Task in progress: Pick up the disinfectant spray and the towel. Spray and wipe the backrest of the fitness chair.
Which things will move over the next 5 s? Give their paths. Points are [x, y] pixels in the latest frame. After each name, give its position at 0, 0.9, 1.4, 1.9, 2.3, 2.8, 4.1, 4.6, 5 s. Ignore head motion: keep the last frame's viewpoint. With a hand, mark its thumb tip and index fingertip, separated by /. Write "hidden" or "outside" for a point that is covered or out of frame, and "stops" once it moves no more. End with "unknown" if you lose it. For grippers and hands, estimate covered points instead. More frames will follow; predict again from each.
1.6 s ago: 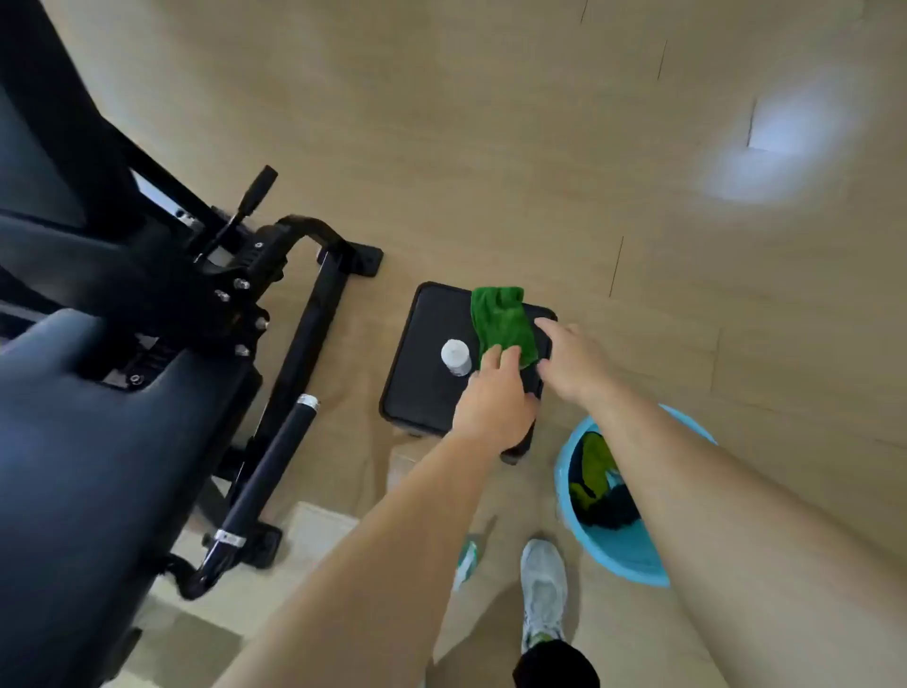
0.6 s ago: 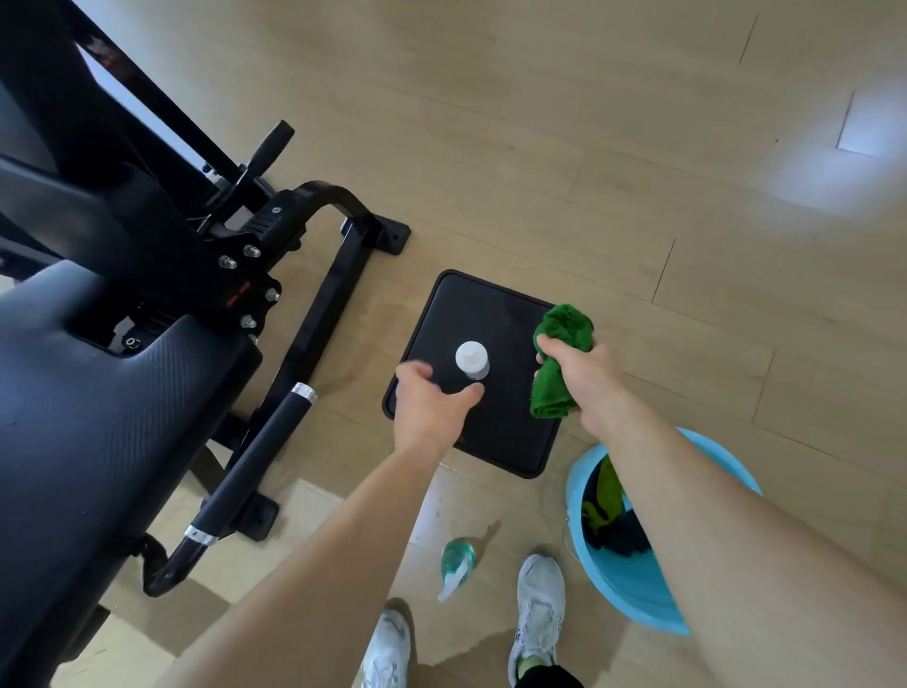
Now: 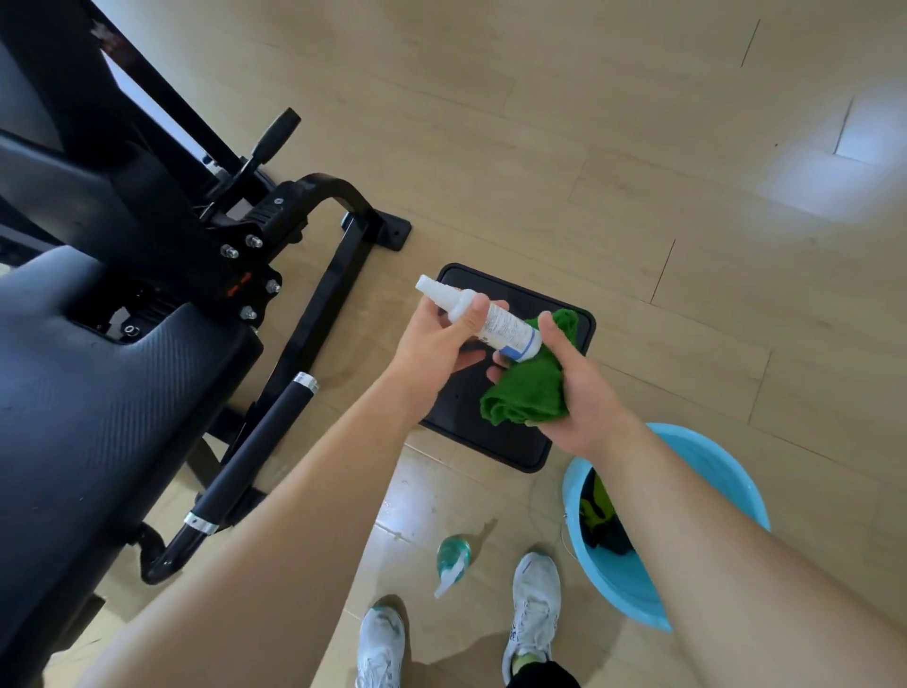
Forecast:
green towel: [533, 380] [489, 406] [242, 422] hidden hidden hidden outside outside hidden
white disinfectant spray bottle: [483, 319] [441, 281] outside hidden hidden hidden outside outside outside
left hand: [485, 291]/[480, 302] [396, 227]/[451, 251] outside unknown
right hand: [535, 319]/[502, 338] [479, 325]/[436, 336] unknown

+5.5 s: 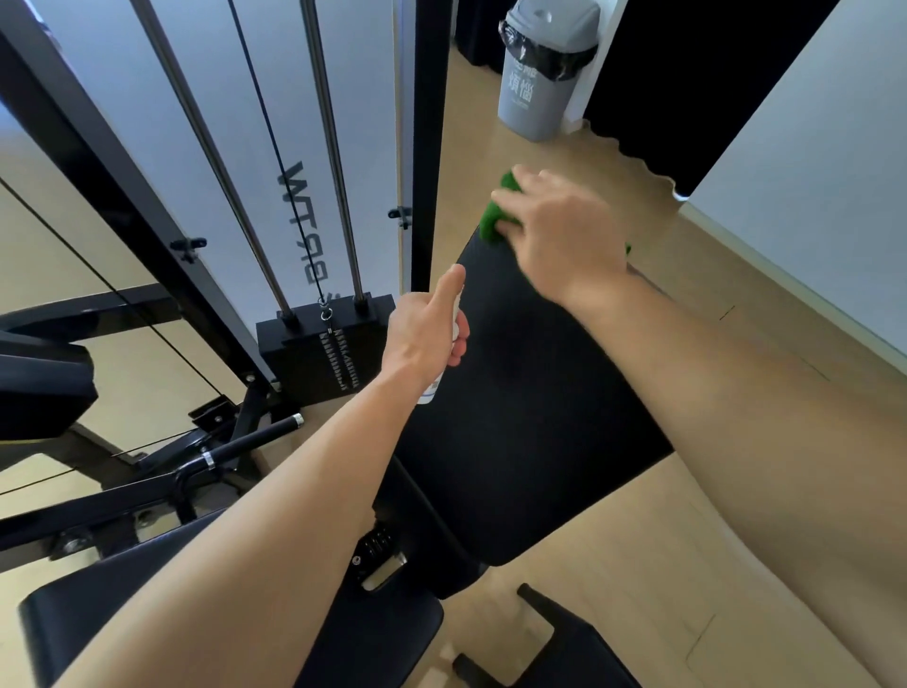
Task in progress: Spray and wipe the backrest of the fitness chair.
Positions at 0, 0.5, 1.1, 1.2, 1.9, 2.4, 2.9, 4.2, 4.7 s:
green towel: [517, 217] [529, 245] [475, 324] [473, 403] [507, 308] [446, 491] [437, 498] [492, 530] [466, 541]
white disinfectant spray bottle: [442, 349] [404, 368] [388, 420] [383, 432] [408, 486] [378, 504] [360, 520] [412, 555] [399, 561]
left hand: [456, 268]/[463, 335] [409, 289]/[425, 350] [389, 345]/[408, 402] [381, 360]/[401, 415] [402, 425]/[422, 469] [356, 447]/[389, 489] [341, 463]/[372, 507] [405, 485]/[427, 539] [394, 493]/[413, 546]
right hand: [512, 219]/[501, 184] [506, 265]/[488, 249] [455, 344]/[437, 324] [459, 419]/[436, 408] [499, 332]/[473, 315] [436, 518]/[426, 513] [434, 518]/[416, 519] [497, 553]/[476, 542] [465, 544]/[447, 531]

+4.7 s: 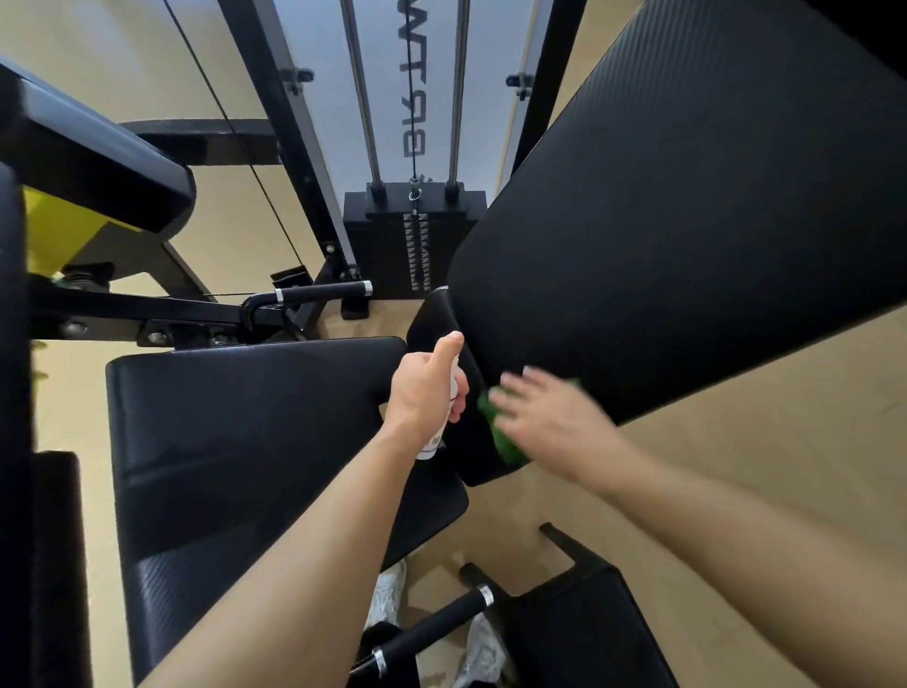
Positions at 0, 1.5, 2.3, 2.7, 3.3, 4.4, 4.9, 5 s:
green towel: [517, 417] [778, 246] outside outside outside outside [901, 95] outside
white disinfectant spray bottle: [444, 406] [585, 271] [715, 4] [622, 10] [610, 52] [781, 94] [721, 89] [722, 98]
left hand: [454, 335]/[462, 395] [659, 159]/[626, 260] outside outside outside/[674, 20] outside/[859, 81] outside/[800, 66] outside/[796, 76]
right hand: [517, 416]/[498, 404] [845, 255]/[761, 183] outside outside outside outside [874, 159]/[834, 92] outside/[896, 162]

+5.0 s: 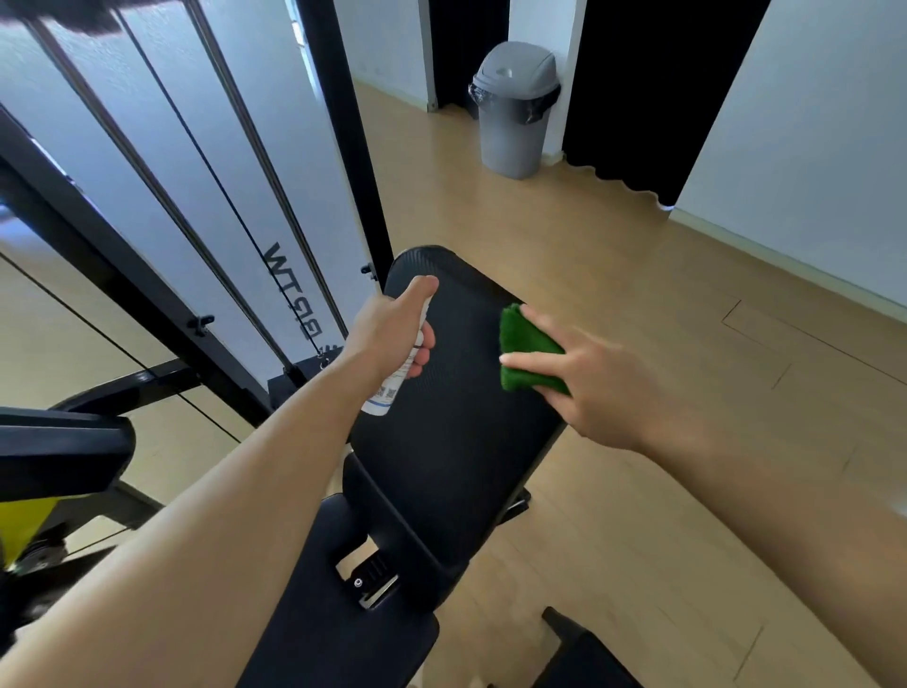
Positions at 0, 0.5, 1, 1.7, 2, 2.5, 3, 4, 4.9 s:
green towel: [529, 352] [484, 316] [635, 458] [584, 383] [529, 463] [524, 458] [526, 476] [488, 525] [537, 620]
white disinfectant spray bottle: [401, 362] [409, 392] [510, 487] [487, 490] [477, 491] [459, 503] [444, 530] [417, 577] [457, 604]
left hand: [431, 281]/[431, 341] [447, 308]/[443, 373] [521, 396]/[529, 468] [547, 441]/[552, 504] [463, 435]/[485, 498] [452, 441]/[467, 506] [481, 482]/[481, 535] [413, 535]/[423, 580] [472, 585]/[457, 616]
right hand: [533, 384]/[498, 361] [480, 326]/[451, 307] [651, 434]/[651, 400] [598, 371]/[616, 325] [527, 455]/[561, 429] [543, 445]/[562, 423] [551, 462]/[563, 437] [488, 523]/[514, 503] [557, 611]/[557, 598]

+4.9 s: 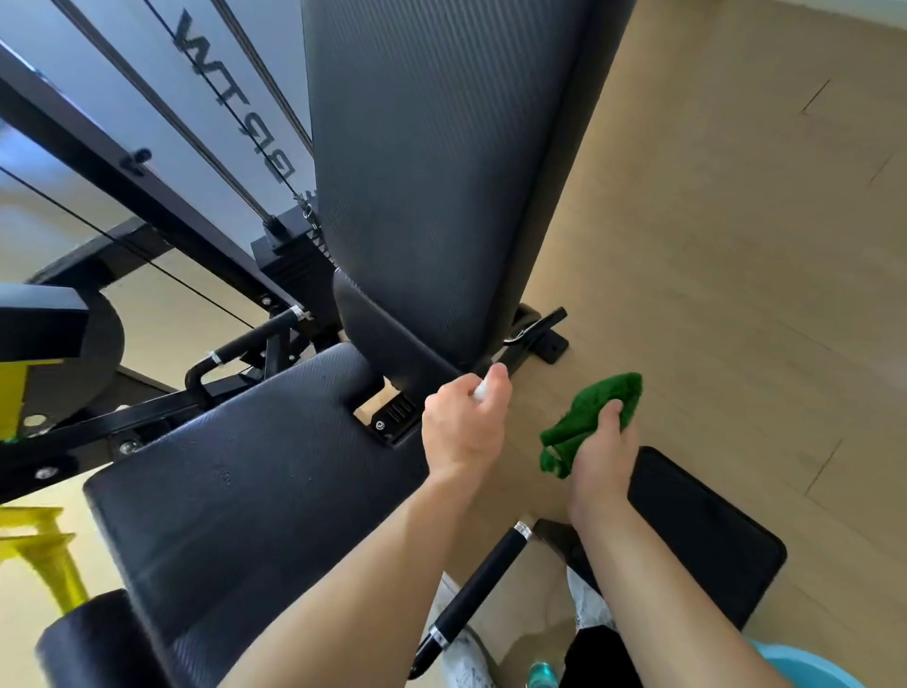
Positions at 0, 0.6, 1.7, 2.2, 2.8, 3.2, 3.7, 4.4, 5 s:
green towel: [588, 418] [489, 354] [476, 365] [348, 93] outside outside outside outside [295, 101]
white disinfectant spray bottle: [479, 397] hidden hidden [294, 289] outside outside [184, 47] [212, 104] [226, 146]
left hand: [495, 366]/[482, 415] [386, 378]/[404, 433] [380, 344]/[405, 405] [266, 191]/[312, 261] outside outside outside/[203, 6] [232, 14]/[226, 76] [244, 66]/[239, 123]
right hand: [614, 401]/[611, 394] [509, 337]/[504, 332] [487, 348]/[497, 342] [352, 11]/[309, 47] outside outside outside outside [269, 82]/[300, 84]

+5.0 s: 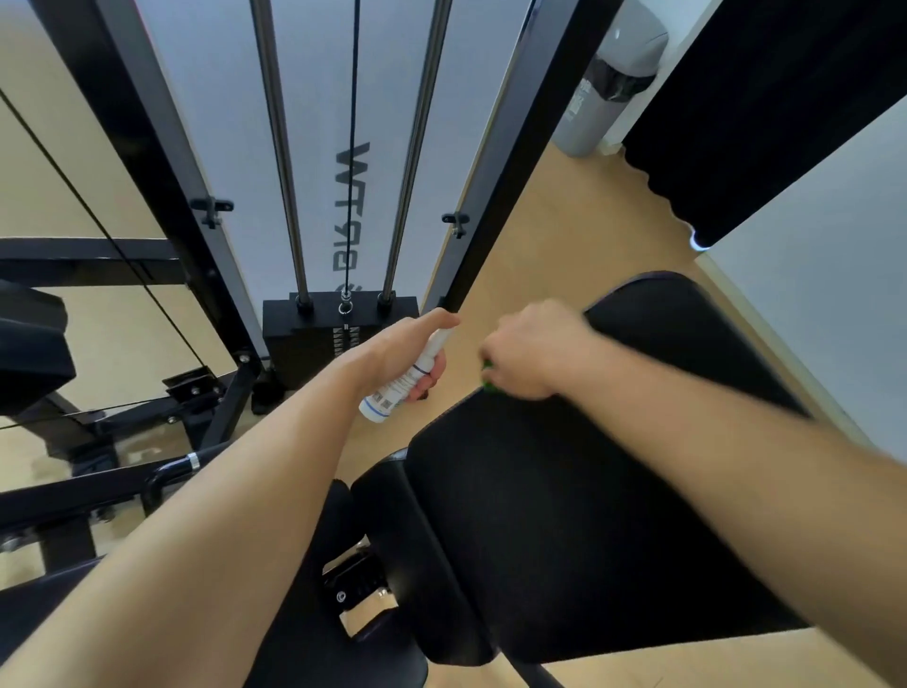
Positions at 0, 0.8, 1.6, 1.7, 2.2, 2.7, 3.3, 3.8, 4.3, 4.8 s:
green towel: [490, 379] [471, 386] [400, 443] [397, 449] [398, 450] [484, 384] [396, 442] [429, 470] [509, 628] [456, 594]
white disinfectant spray bottle: [404, 379] [371, 424] [331, 435] [321, 443] [335, 467] [341, 478] [332, 496] [352, 523] [399, 624] [376, 636]
left hand: [456, 317]/[433, 374] [419, 363]/[399, 422] [375, 378]/[356, 431] [364, 386]/[346, 440] [378, 409]/[360, 460] [380, 423]/[365, 468] [346, 431]/[351, 478] [345, 457]/[364, 501] [390, 544]/[415, 592] [363, 566]/[389, 611]
right hand: [482, 360]/[494, 355] [469, 393]/[474, 373] [402, 441]/[417, 436] [402, 453]/[412, 439] [399, 456]/[408, 440] [456, 401]/[464, 379] [401, 437]/[405, 428] [412, 509]/[410, 488] [494, 674]/[487, 656] [455, 572]/[444, 540]

